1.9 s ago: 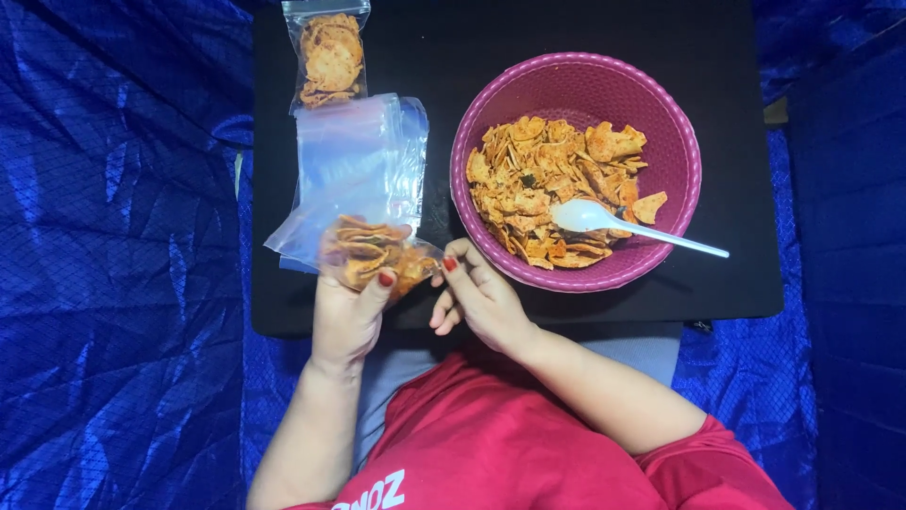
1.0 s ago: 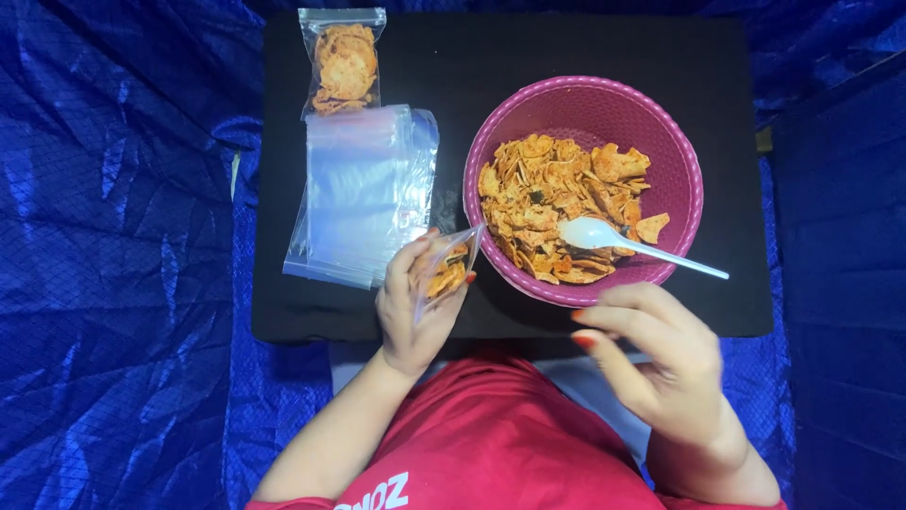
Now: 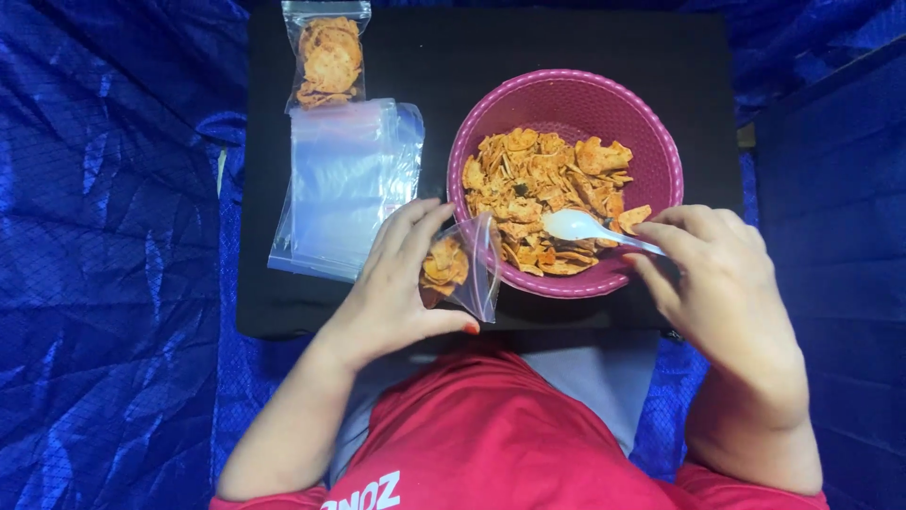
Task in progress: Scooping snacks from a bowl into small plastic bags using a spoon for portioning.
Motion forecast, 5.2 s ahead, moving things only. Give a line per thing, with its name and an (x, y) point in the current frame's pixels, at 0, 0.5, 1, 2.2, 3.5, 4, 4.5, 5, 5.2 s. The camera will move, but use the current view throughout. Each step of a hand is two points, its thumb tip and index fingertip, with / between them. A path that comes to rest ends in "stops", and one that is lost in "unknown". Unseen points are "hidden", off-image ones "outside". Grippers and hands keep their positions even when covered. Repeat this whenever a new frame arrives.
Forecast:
clear zip bag of orange chips: (459, 268) (471, 282) (418, 246) (436, 240) (454, 229) (450, 231) (435, 222) (443, 224) (445, 224)
white plastic spoon: (616, 237) (616, 237) (616, 237) (603, 205) (583, 204) (517, 217) (648, 234) (602, 216) (636, 241)
left hand: (479, 329)/(452, 208) (484, 329)/(478, 221) (461, 269)/(406, 191) (460, 289)/(410, 193) (479, 281)/(443, 186) (476, 279)/(441, 186) (441, 253)/(430, 175) (451, 266)/(440, 183) (455, 271)/(439, 183)
right hand: (629, 259)/(636, 231) (593, 340)/(595, 307) (490, 311)/(496, 272) (648, 238)/(617, 202) (632, 212)/(599, 198) (558, 232)/(544, 225) (718, 281)/(667, 234) (635, 246)/(607, 218) (690, 284)/(648, 241)

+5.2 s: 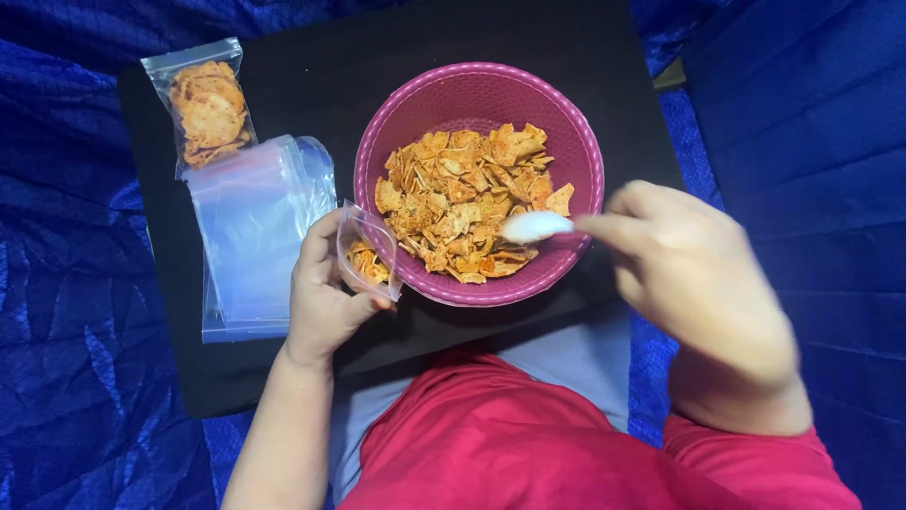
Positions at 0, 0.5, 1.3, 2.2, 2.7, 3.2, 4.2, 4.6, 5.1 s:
white plastic spoon: (566, 225) (525, 229) (545, 137) (571, 129) (540, 137) (533, 138) (582, 163) (558, 140) (502, 132)
left hand: (388, 304)/(354, 213) (396, 305)/(357, 216) (403, 313)/(355, 214) (415, 335)/(353, 213) (426, 305)/(352, 208) (428, 307)/(356, 210) (420, 302)/(358, 212) (416, 301)/(352, 210) (426, 306)/(349, 209)
right hand: (631, 255)/(579, 221) (566, 248)/(536, 229) (576, 164)/(571, 164) (607, 140)/(592, 146) (561, 139)/(551, 142) (561, 135)/(544, 138) (633, 174)/(603, 156) (576, 143)/(582, 157) (534, 149)/(523, 137)

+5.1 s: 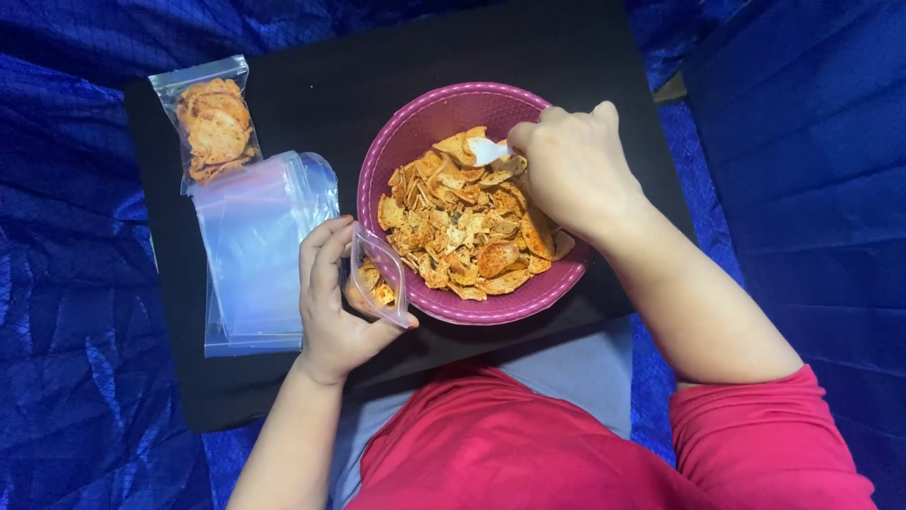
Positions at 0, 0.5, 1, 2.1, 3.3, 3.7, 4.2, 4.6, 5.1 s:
clear zip bag of orange chips: (375, 279) (376, 282) (374, 288) (353, 286) (364, 277) (365, 279) (366, 285) (367, 281) (358, 288)
white plastic spoon: (503, 149) (500, 157) (468, 247) (599, 229) (563, 231) (422, 266) (470, 241) (519, 187) (569, 204)
left hand: (426, 322)/(349, 226) (424, 323)/(349, 229) (422, 315)/(356, 231) (386, 320)/(347, 227) (415, 313)/(347, 218) (414, 304)/(372, 235) (413, 303)/(376, 246) (416, 313)/(353, 224) (400, 311)/(341, 233)
right hand: (533, 165)/(522, 154) (529, 159)/(505, 157) (533, 261)/(484, 236) (657, 255)/(615, 216) (613, 245)/(582, 230) (444, 276)/(457, 290) (508, 190)/(511, 210) (557, 202)/(557, 200) (609, 224)/(585, 206)

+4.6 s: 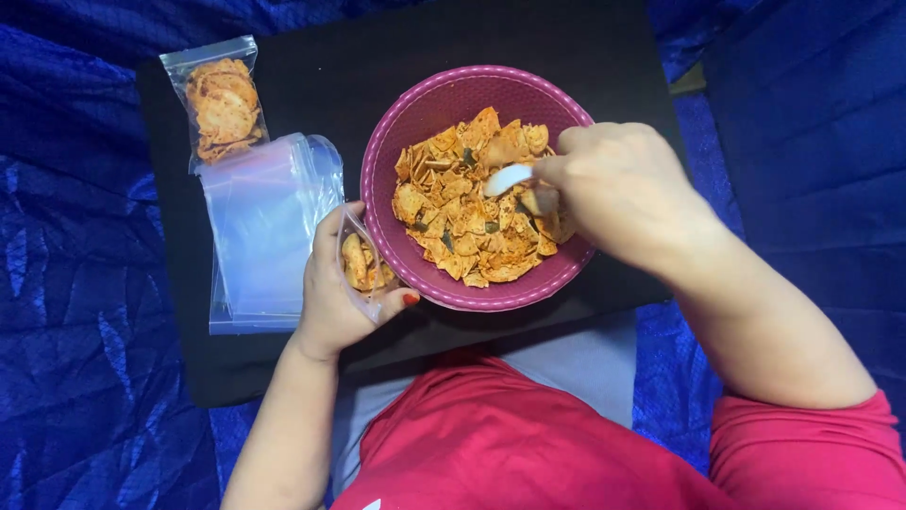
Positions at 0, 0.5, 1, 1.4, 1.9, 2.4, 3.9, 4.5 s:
clear zip bag of orange chips: (367, 264) (359, 270) (267, 162) (301, 152) (305, 139) (314, 142) (339, 195) (337, 204)
white plastic spoon: (524, 173) (574, 192) (537, 135) (536, 151) (539, 116) (531, 159) (464, 186) (480, 211)
left hand: (415, 297)/(355, 206) (400, 295)/(342, 214) (310, 205)/(246, 103) (331, 191)/(307, 122) (344, 182)/(308, 104) (348, 165)/(327, 110) (373, 240)/(360, 141) (363, 277)/(355, 150)
right hand: (562, 190)/(562, 188) (614, 213)/(591, 195) (607, 150)/(559, 130) (562, 142)/(567, 134) (621, 95)/(598, 96) (572, 153)/(569, 148) (478, 177)/(466, 186) (501, 206)/(479, 202)

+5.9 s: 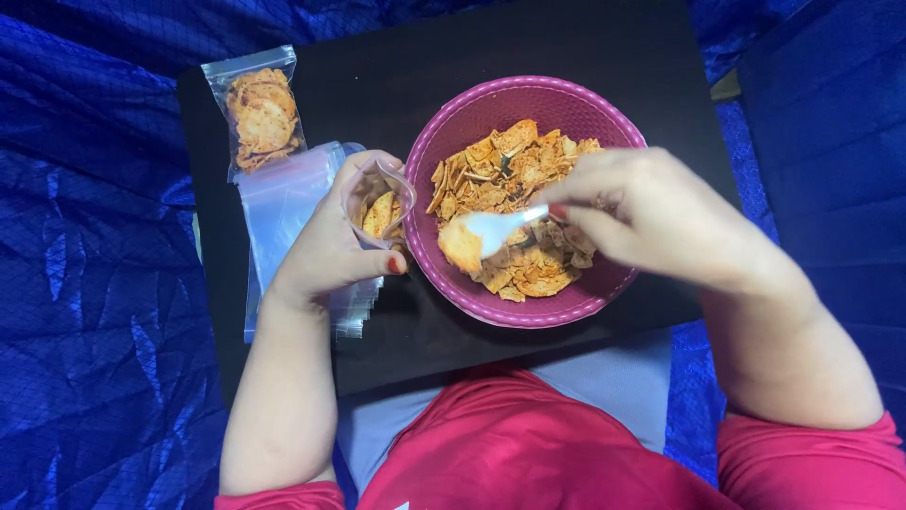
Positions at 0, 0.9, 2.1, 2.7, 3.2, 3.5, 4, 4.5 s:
clear zip bag of orange chips: (381, 210) (364, 209) (413, 370) (404, 327) (421, 326) (426, 325) stops
white plastic spoon: (521, 218) (575, 218) (561, 256) stops
left hand: (409, 262)/(399, 170) (379, 232)/(374, 169) (366, 439)/(437, 280) (366, 339)/(356, 340) (369, 308)/(364, 310) (370, 303)/(367, 303) (406, 319)/(393, 298) (404, 306)/(400, 306)
right hand: (562, 212)/(528, 207) (628, 235)/(596, 209) (446, 342)/(438, 343) (458, 299)/(447, 298) (464, 270)/(458, 272) (461, 260)/(460, 268) (455, 272)/(454, 281) (433, 300)/(429, 303)

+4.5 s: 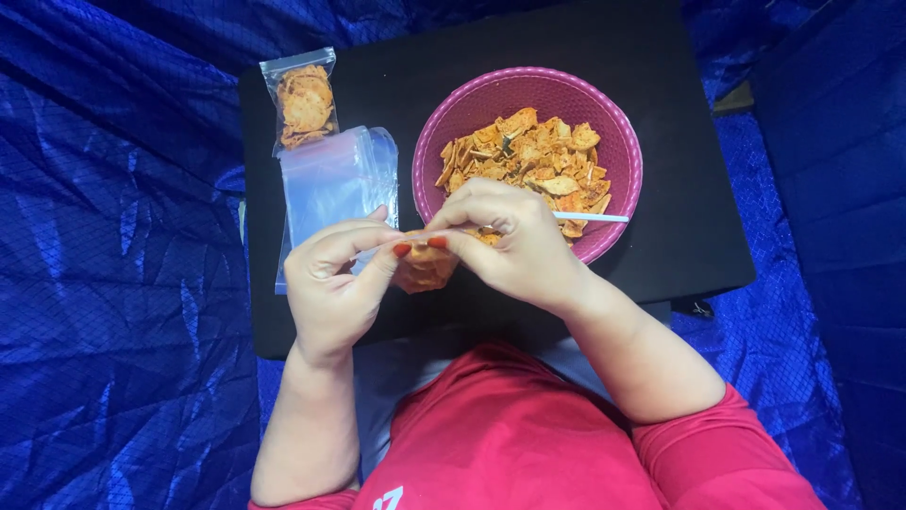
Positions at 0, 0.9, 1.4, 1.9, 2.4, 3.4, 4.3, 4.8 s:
clear zip bag of orange chips: (425, 261) (349, 229) (448, 197) (498, 129) (465, 90) (498, 49) (487, 67) (502, 51)
left hand: (407, 240)/(404, 239) (359, 254)/(358, 201) (364, 254)/(375, 183) (429, 144)/(453, 90) (467, 141)/(436, 71) (512, 111)/outside (472, 42)/outside (486, 81)/outside
right hand: (430, 233)/(426, 233) (408, 262)/(415, 134) (478, 239)/(477, 106) (500, 127)/(494, 24) (489, 121)/(472, 36) (518, 59)/(528, 18) (514, 62)/(512, 45) (529, 41)/(540, 43)

